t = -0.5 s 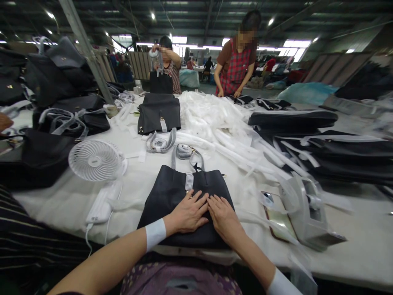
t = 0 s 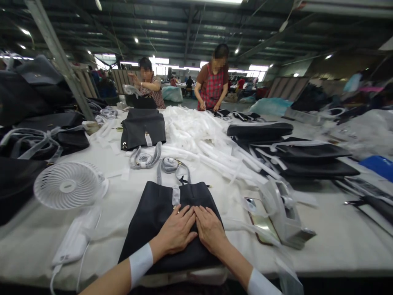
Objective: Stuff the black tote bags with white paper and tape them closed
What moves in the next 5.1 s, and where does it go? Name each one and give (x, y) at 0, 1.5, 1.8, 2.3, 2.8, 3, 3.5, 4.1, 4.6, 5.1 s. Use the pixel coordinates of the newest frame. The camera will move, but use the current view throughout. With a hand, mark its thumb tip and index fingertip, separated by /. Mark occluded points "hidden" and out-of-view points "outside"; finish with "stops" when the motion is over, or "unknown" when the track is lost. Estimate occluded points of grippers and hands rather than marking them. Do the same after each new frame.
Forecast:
white padding sheet: hidden (243, 172) (253, 186) (229, 218) (238, 237) (249, 222) (242, 239) (233, 219) (226, 214) (210, 192)
left hand: (197, 234)/(200, 213) (194, 223)/(200, 215) (196, 229)/(201, 215) (196, 234)/(200, 214) (197, 234)/(200, 215) (197, 234)/(200, 215) (203, 213)/(212, 196) (206, 208)/(205, 204) stops
right hand: (200, 220)/(192, 210) (244, 177)/(250, 172) (250, 181)/(252, 180) (241, 233)/(239, 219) (233, 228)/(237, 226) (257, 218)/(252, 224) (244, 231)/(247, 217) (232, 209)/(234, 211) (214, 199)/(213, 194) (208, 197)/(197, 183)

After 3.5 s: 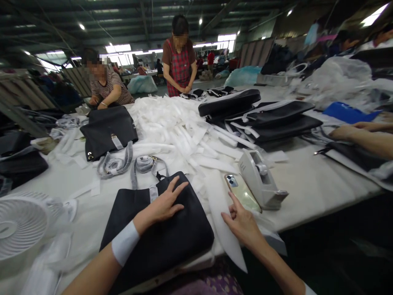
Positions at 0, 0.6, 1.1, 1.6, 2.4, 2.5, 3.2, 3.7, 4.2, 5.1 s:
black tote bag: (157, 231) (159, 223) (157, 222) (157, 217) (160, 215) (160, 216) (160, 215) (159, 215) (158, 216) (155, 218)
white padding sheet: (223, 217) (210, 202) (204, 198) (186, 180) (181, 175) (181, 176) (182, 173) (182, 170) (196, 198) (200, 188)
left hand: (181, 204)/(188, 184) (184, 198)/(182, 195) (184, 197)/(181, 194) (184, 196)/(181, 194) (184, 196)/(181, 196) (183, 196)/(180, 197) (184, 195)/(180, 196) (185, 195)/(180, 196) (191, 199)/(188, 192) (186, 203)/(182, 198)
right hand: (223, 209)/(226, 194) (208, 191)/(211, 193) (190, 186)/(189, 182) (184, 186)/(171, 175) (180, 182)/(181, 176) (181, 181)/(183, 178) (182, 180)/(185, 181) (181, 181)/(185, 181) (183, 181)/(183, 178) (187, 173)/(189, 175)

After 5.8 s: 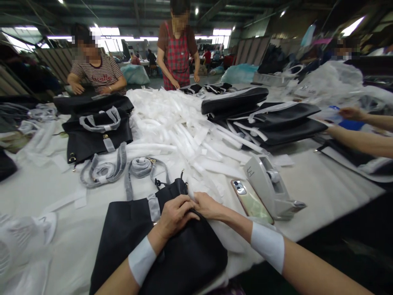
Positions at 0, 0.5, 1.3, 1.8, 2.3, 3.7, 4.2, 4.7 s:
black tote bag: (158, 238) (155, 249) (150, 245) (148, 246) (152, 247) (153, 252) stops
white padding sheet: hidden hidden hidden hidden hidden (213, 166) (197, 182) (161, 218)
left hand: (197, 214)/(195, 208) (202, 219)/(203, 199) (202, 226)/(201, 211) (201, 223)/(199, 210) (207, 221)/(196, 214) (213, 254)/(200, 218) (209, 257)/(196, 220) (151, 247)/(160, 222)
right hand: (188, 202)/(190, 209) (198, 209)/(193, 209) (209, 235)/(210, 244) (209, 235)/(211, 248) (208, 237)/(212, 250) (221, 170)/(226, 164) unknown

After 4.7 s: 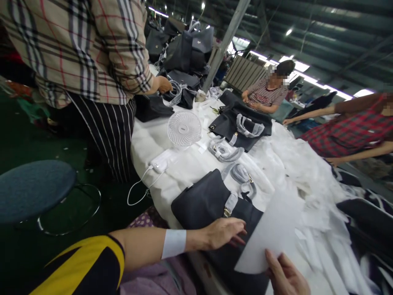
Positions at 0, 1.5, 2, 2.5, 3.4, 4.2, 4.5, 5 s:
black tote bag: (218, 225) (227, 217) (229, 220) (227, 218) (223, 231) (220, 232) (209, 219) (209, 219)
white padding sheet: (271, 234) (204, 184) (194, 192) (195, 191) hidden hidden hidden hidden
left hand: (246, 233)/(250, 227) (202, 190)/(196, 193) (188, 194)/(190, 197) (189, 196)/(191, 193) (195, 197)/(194, 194) (205, 210)/(214, 196) (254, 262)/(269, 239) (267, 280)/(272, 271)
right hand: (256, 244)/(252, 244) (212, 188)/(211, 190) (206, 184)/(204, 185) (206, 183)/(203, 185) (218, 207)/(222, 191) (280, 274)/(289, 273) (280, 271)/(276, 262) outside/(276, 290)

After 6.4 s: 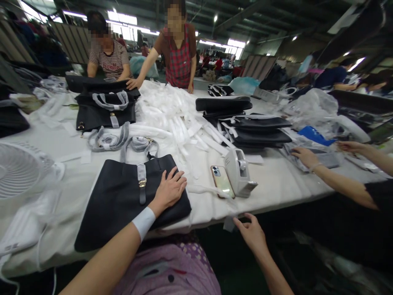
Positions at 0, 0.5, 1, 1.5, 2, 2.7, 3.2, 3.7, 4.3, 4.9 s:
long white paper strip: (215, 192) (212, 189) (237, 175) (217, 183) (215, 185) (212, 172) (205, 159) (159, 159) (166, 180) (167, 184)
left hand: (185, 183)/(187, 181) (186, 183)/(186, 181) (185, 183)/(186, 182) (185, 183)/(186, 181) (185, 183)/(186, 181) (185, 183)/(186, 181) (184, 182)/(185, 180) (158, 196)/(152, 181) (146, 202)/(137, 186) (101, 194)/(109, 186)
right hand: (237, 216)/(243, 215) (229, 219)/(231, 223) (286, 165)/(283, 170) (218, 197)/(220, 196) (205, 181)/(208, 182) (216, 156)/(214, 161) (162, 169)/(181, 180) (119, 176)/(141, 186) (126, 185)/(136, 195) (116, 189)/(130, 198)

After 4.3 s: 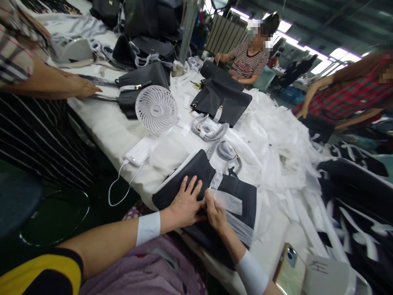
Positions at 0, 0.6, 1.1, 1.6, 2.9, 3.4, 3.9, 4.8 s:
long white paper strip: (230, 213) (228, 217) (229, 221) (230, 221) (227, 215) (227, 217) (227, 219) (229, 215)
left hand: (207, 219)/(209, 195) (186, 179)/(193, 177) (199, 193)/(192, 179) (187, 173)/(185, 176) (170, 162)/(165, 164) (136, 132)/(139, 136) (168, 159)/(170, 160) (198, 171)/(201, 164)
right hand: (208, 191)/(206, 205) (195, 182)/(196, 199) (185, 189)/(190, 194) (189, 187)/(193, 195) (184, 183)/(182, 173) (185, 183)/(183, 172) (185, 183)/(182, 171) (186, 182)/(184, 179)

